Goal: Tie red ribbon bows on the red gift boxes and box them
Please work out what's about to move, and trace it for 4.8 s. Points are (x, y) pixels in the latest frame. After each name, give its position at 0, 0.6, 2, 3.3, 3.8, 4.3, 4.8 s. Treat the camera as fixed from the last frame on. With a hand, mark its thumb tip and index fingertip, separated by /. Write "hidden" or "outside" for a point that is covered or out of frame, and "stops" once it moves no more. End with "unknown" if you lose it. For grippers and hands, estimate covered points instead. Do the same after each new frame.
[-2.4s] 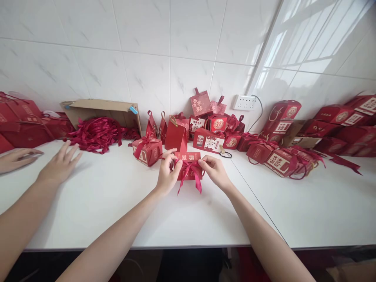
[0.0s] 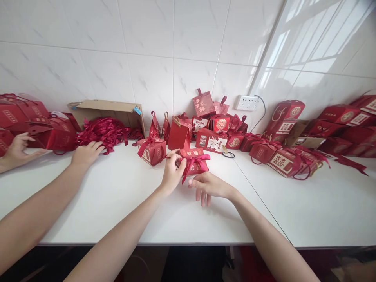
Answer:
red satin ribbon: (194, 161) (195, 165) (194, 171) (190, 167) stops
left hand: (184, 161)/(181, 165) (183, 165)/(185, 157) (190, 166)/(181, 158) (191, 166)/(181, 158) (192, 166)/(182, 157) (187, 161)/(183, 162) (182, 159)/(181, 163)
right hand: (186, 183)/(191, 192) (184, 173)/(188, 184) (178, 186)/(182, 197) (201, 186)/(209, 191) (206, 192)/(210, 195) (199, 162)/(206, 168) (202, 160)/(209, 165)

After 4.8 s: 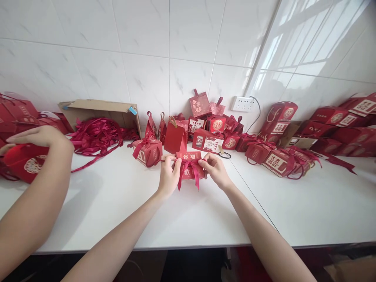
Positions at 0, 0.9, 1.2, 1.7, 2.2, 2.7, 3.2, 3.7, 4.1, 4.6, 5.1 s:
red gift box: (190, 166) (192, 161) (191, 161) (191, 161) (192, 165) (193, 162) (193, 164) (194, 165) (202, 168) (239, 203) (306, 228)
red satin ribbon: (189, 164) (190, 163) (190, 163) (188, 163) (191, 168) (191, 164) (191, 164) (191, 166) (198, 171) (233, 209) (323, 243)
left hand: (179, 158)/(178, 161) (180, 159)/(178, 163) (179, 159)/(178, 157) (178, 158)/(184, 161) (189, 164)/(181, 163) (188, 163)/(181, 162) (182, 159)/(179, 161) (183, 160)/(181, 164) (168, 159)/(167, 160) (220, 208)/(218, 207) (242, 205)/(240, 210)
right hand: (199, 158)/(206, 164) (184, 176)/(191, 187) (184, 182)/(185, 190) (182, 182)/(190, 190) (199, 194)/(206, 198) (204, 186)/(208, 190) (197, 160)/(205, 167) (202, 162)/(206, 153) (202, 182)/(218, 147) (233, 221)/(269, 173) (316, 270)/(359, 209)

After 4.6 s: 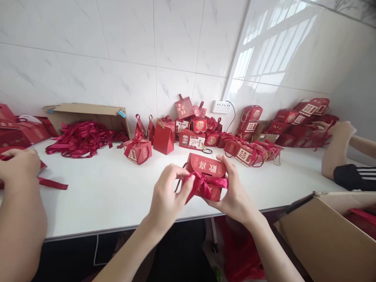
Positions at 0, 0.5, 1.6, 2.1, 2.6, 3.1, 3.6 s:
red gift box: (205, 176) (243, 186) outside outside hidden hidden outside
red satin ribbon: (201, 180) (250, 192) outside outside hidden hidden outside
left hand: (192, 179)/(191, 179) (206, 176)/(205, 179) (237, 209)/(244, 197) unknown
right hand: (204, 192)/(222, 155) (246, 207)/(267, 170) outside unknown

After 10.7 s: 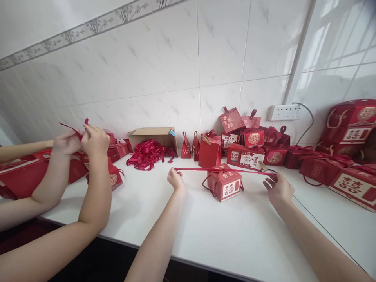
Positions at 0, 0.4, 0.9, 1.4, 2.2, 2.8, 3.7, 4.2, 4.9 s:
red gift box: (224, 184) (224, 184) (224, 184) (224, 184) (224, 184) (223, 193) (227, 195) (231, 197) (232, 196)
red satin ribbon: (219, 170) (218, 170) (218, 170) (219, 169) (219, 168) (223, 177) (224, 178) (224, 182) (228, 181)
left hand: (173, 168)/(175, 170) (174, 169)/(175, 171) (174, 169)/(175, 171) (174, 167)/(176, 171) (181, 167)/(178, 168) (222, 179)/(222, 179) (223, 177)/(224, 180) (220, 176)/(221, 180) (226, 180)/(224, 182)
right hand: (274, 172)/(275, 174) (271, 173)/(273, 176) (269, 172)/(271, 176) (269, 173)/(271, 176) (258, 165)/(263, 164) (228, 179)/(225, 178) (229, 176)/(229, 179) (227, 179)/(230, 183) (233, 175)/(233, 180)

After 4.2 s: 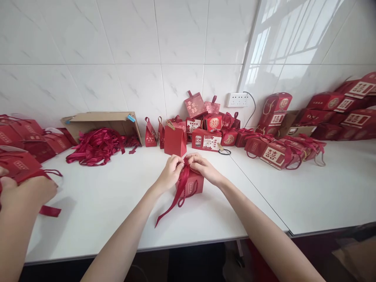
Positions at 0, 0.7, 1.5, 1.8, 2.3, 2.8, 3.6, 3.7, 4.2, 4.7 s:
red gift box: (191, 182) (191, 180) (190, 178) (182, 180) stops
red satin ribbon: (185, 168) (188, 167) (186, 160) (186, 158) (161, 153) (167, 159) (193, 159) (191, 159) (184, 159) (182, 161)
left hand: (182, 163)/(183, 167) (187, 166)/(185, 168) (172, 154)/(171, 159) (159, 151)/(159, 156) (164, 155)/(161, 150) (157, 152)/(155, 156) (154, 148)/(150, 159) (148, 147)/(145, 158) (143, 153)/(145, 149) (146, 153)/(149, 150)
right hand: (188, 165)/(190, 169) (192, 160)/(193, 165) (195, 159)/(195, 163) (208, 149)/(206, 152) (208, 147)/(207, 150) (197, 161)/(205, 168) (211, 157)/(214, 159) (206, 160)/(209, 160) (212, 151)/(214, 151) (215, 149)/(213, 145)

